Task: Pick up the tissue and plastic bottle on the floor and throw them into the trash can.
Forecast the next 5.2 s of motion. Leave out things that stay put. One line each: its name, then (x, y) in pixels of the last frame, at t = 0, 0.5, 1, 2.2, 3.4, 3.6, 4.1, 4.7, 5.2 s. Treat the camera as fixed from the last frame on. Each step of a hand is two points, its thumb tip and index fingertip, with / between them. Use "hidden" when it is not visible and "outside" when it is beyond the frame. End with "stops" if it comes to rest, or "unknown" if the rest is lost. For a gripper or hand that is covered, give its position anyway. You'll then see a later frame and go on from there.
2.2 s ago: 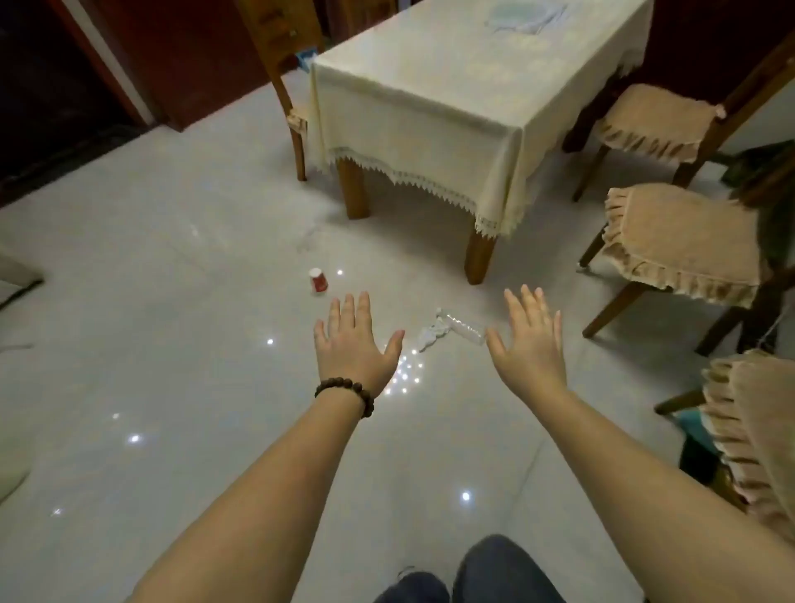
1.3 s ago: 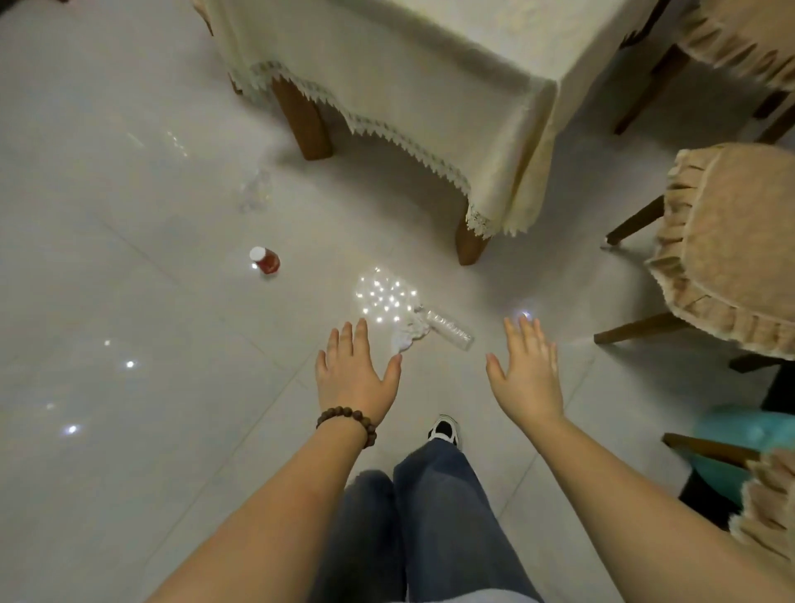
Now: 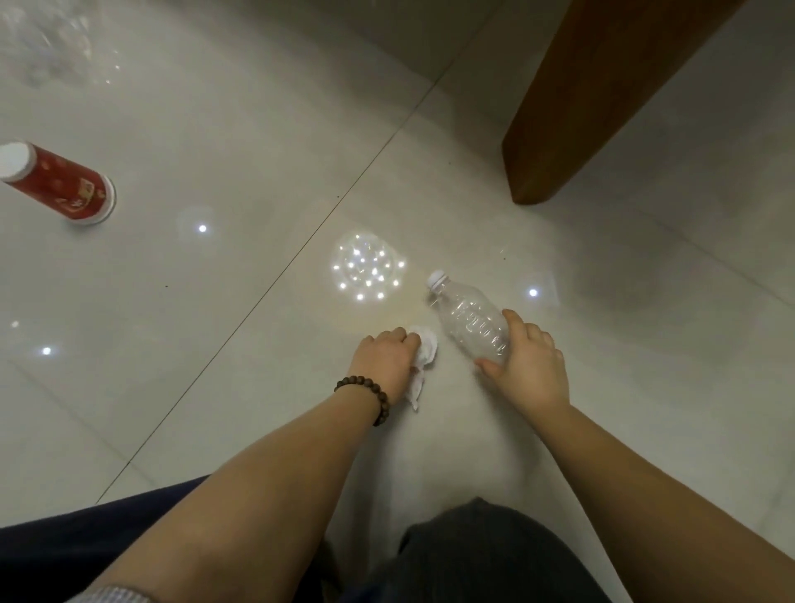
crumpled white tissue: (422, 354) (157, 323) hidden hidden hidden outside outside outside outside
clear plastic bottle: (472, 321) (457, 146) hidden hidden hidden hidden hidden outside outside

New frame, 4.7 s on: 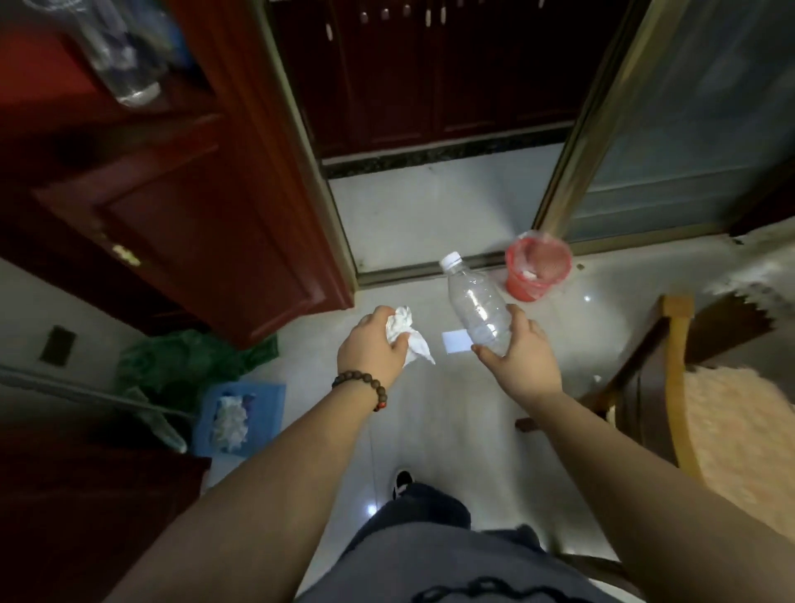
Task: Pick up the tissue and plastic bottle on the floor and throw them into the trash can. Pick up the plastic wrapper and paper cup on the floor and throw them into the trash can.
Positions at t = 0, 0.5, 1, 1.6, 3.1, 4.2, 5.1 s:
crumpled white tissue: (406, 333) (473, 245) (528, 234) (530, 268) (530, 268) hidden hidden
clear plastic bottle: (478, 306) (555, 208) (598, 206) (559, 250) hidden hidden hidden
left hand: (405, 331)/(396, 315) (479, 208)/(478, 199) (544, 182)/(546, 183) (531, 236)/(538, 225) (611, 190)/(638, 192) outside unknown
right hand: (475, 346)/(508, 311) (539, 231)/(576, 219) (579, 214)/(610, 218) (544, 250)/(570, 262) (586, 224)/(610, 250) outside unknown

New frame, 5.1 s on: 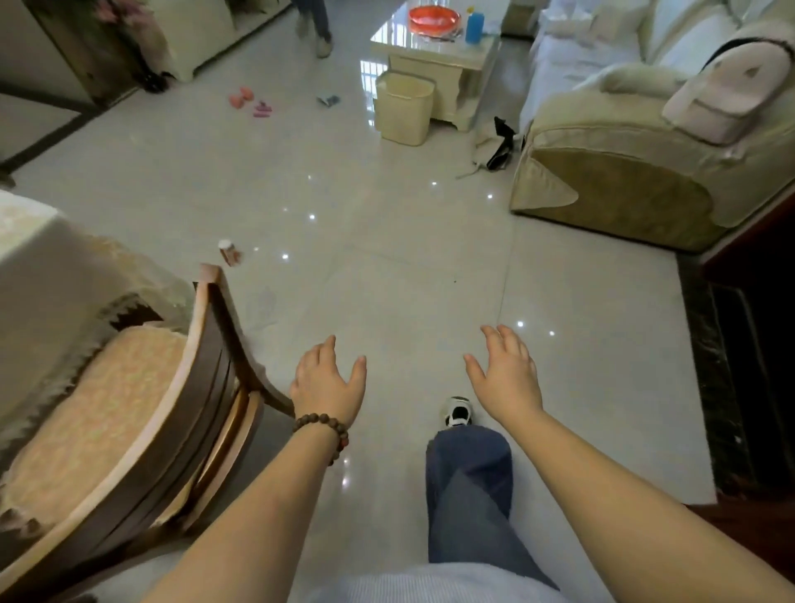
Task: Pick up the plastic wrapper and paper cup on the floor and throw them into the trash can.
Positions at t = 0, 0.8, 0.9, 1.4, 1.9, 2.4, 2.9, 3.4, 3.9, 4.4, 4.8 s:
clear plastic wrapper: (258, 302) (258, 302) (258, 302) (258, 302) (258, 302) (258, 302) (258, 302) (254, 271) (211, 220) (219, 133) (287, 125)
red and white paper cup: (229, 252) (229, 252) (229, 252) (229, 252) (229, 252) (229, 252) (229, 252) (232, 253) (198, 205) (188, 137) (236, 139)
left hand: (360, 355)/(329, 336) (285, 195)/(261, 205) (265, 189)/(242, 199) (195, 164)/(177, 181) (204, 175)/(198, 196) (249, 251)/(249, 272) (264, 287)/(252, 313) (252, 275)/(248, 282) (214, 220)/(218, 225) (220, 133)/(226, 137) (285, 121)/(298, 130)
right hand: (469, 351)/(485, 324) (343, 162)/(341, 150) (317, 154)/(314, 143) (221, 131)/(214, 127) (199, 143)/(185, 145) (224, 216)/(212, 217) (231, 245)/(213, 243) (231, 249)/(217, 249) (198, 194)/(178, 196) (189, 119)/(162, 121) (235, 119)/(207, 127)

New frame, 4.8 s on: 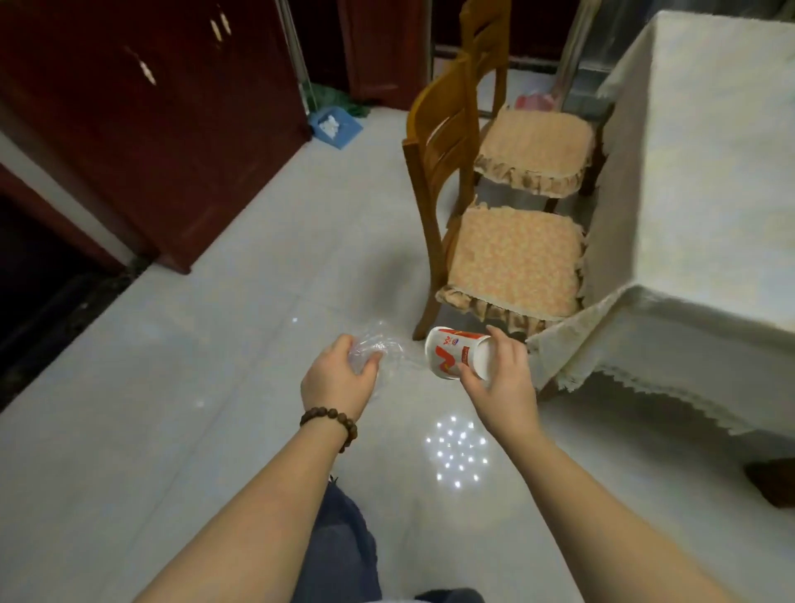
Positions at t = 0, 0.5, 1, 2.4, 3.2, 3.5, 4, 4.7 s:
clear plastic wrapper: (376, 354) (235, 238) (263, 144) outside (522, 20) (537, 69) (537, 91) (537, 91)
red and white paper cup: (458, 354) (293, 220) (307, 136) outside (540, 14) (549, 57) (547, 89) (538, 109)
left hand: (377, 349)/(360, 348) (228, 232)/(219, 235) (257, 138)/(251, 144) outside (522, 13)/(518, 18) (535, 69)/(533, 70) (528, 106)/(529, 109) (527, 89)/(534, 85)
right hand: (459, 363)/(488, 326) (290, 226)/(312, 198) (307, 140)/(325, 118) outside (538, 12)/(553, 13) (547, 53)/(561, 55) (544, 87)/(557, 89) (533, 108)/(547, 110)

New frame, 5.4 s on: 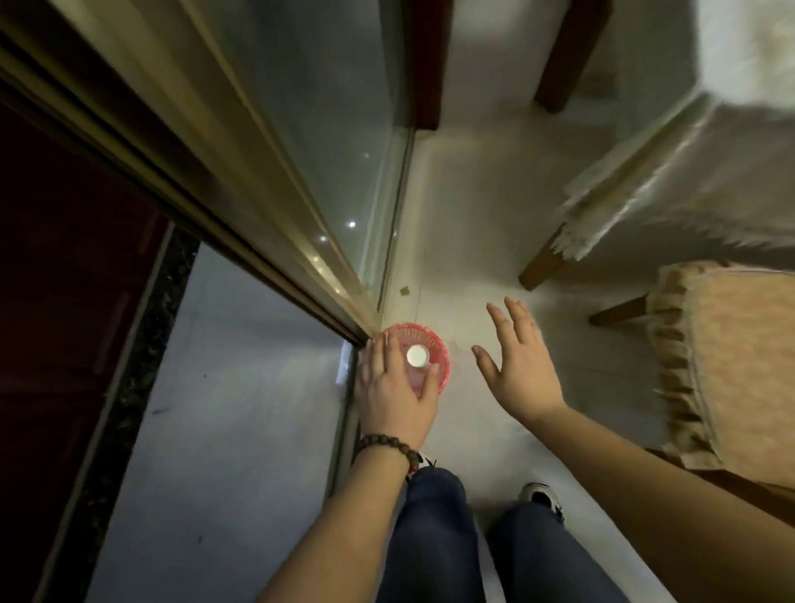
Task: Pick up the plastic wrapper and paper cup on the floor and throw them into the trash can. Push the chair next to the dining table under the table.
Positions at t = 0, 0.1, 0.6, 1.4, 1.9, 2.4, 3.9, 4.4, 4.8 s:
wooden chair with peach cushion: (727, 379) (727, 379) (727, 379) (727, 379) outside outside outside (772, 259) (766, 232)
left hand: (434, 360)/(390, 324) (466, 360)/(421, 318) outside unknown
right hand: (474, 342)/(492, 302) (506, 345)/(528, 304) outside outside outside outside outside outside outside

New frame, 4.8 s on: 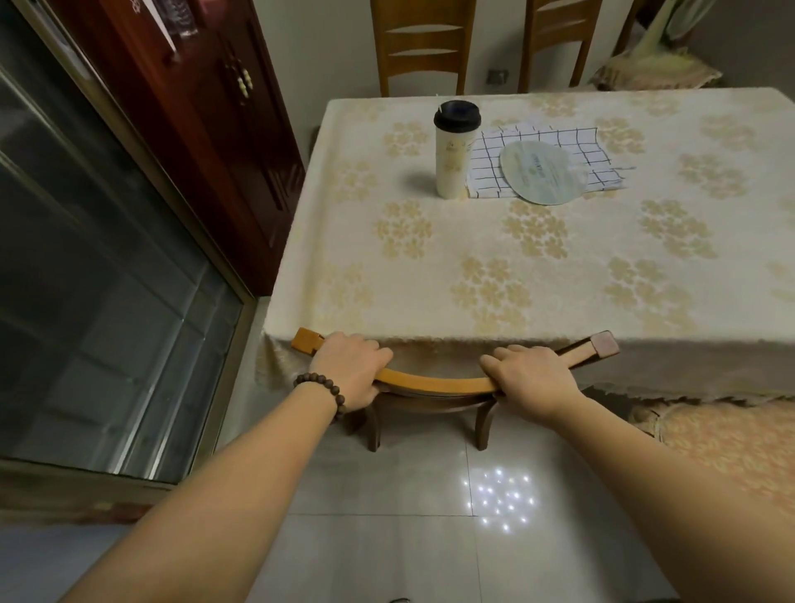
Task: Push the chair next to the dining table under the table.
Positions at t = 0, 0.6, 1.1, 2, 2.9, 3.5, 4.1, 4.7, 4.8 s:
wooden chair with peach cushion: (733, 454) (733, 454) (733, 454) (733, 454) outside outside outside outside outside
left hand: (385, 377)/(378, 365) (426, 394)/(413, 334) (687, 544)/(662, 450) outside outside outside outside outside outside
right hand: (496, 380)/(494, 375) (496, 390)/(494, 346) (699, 564)/(743, 503) unknown

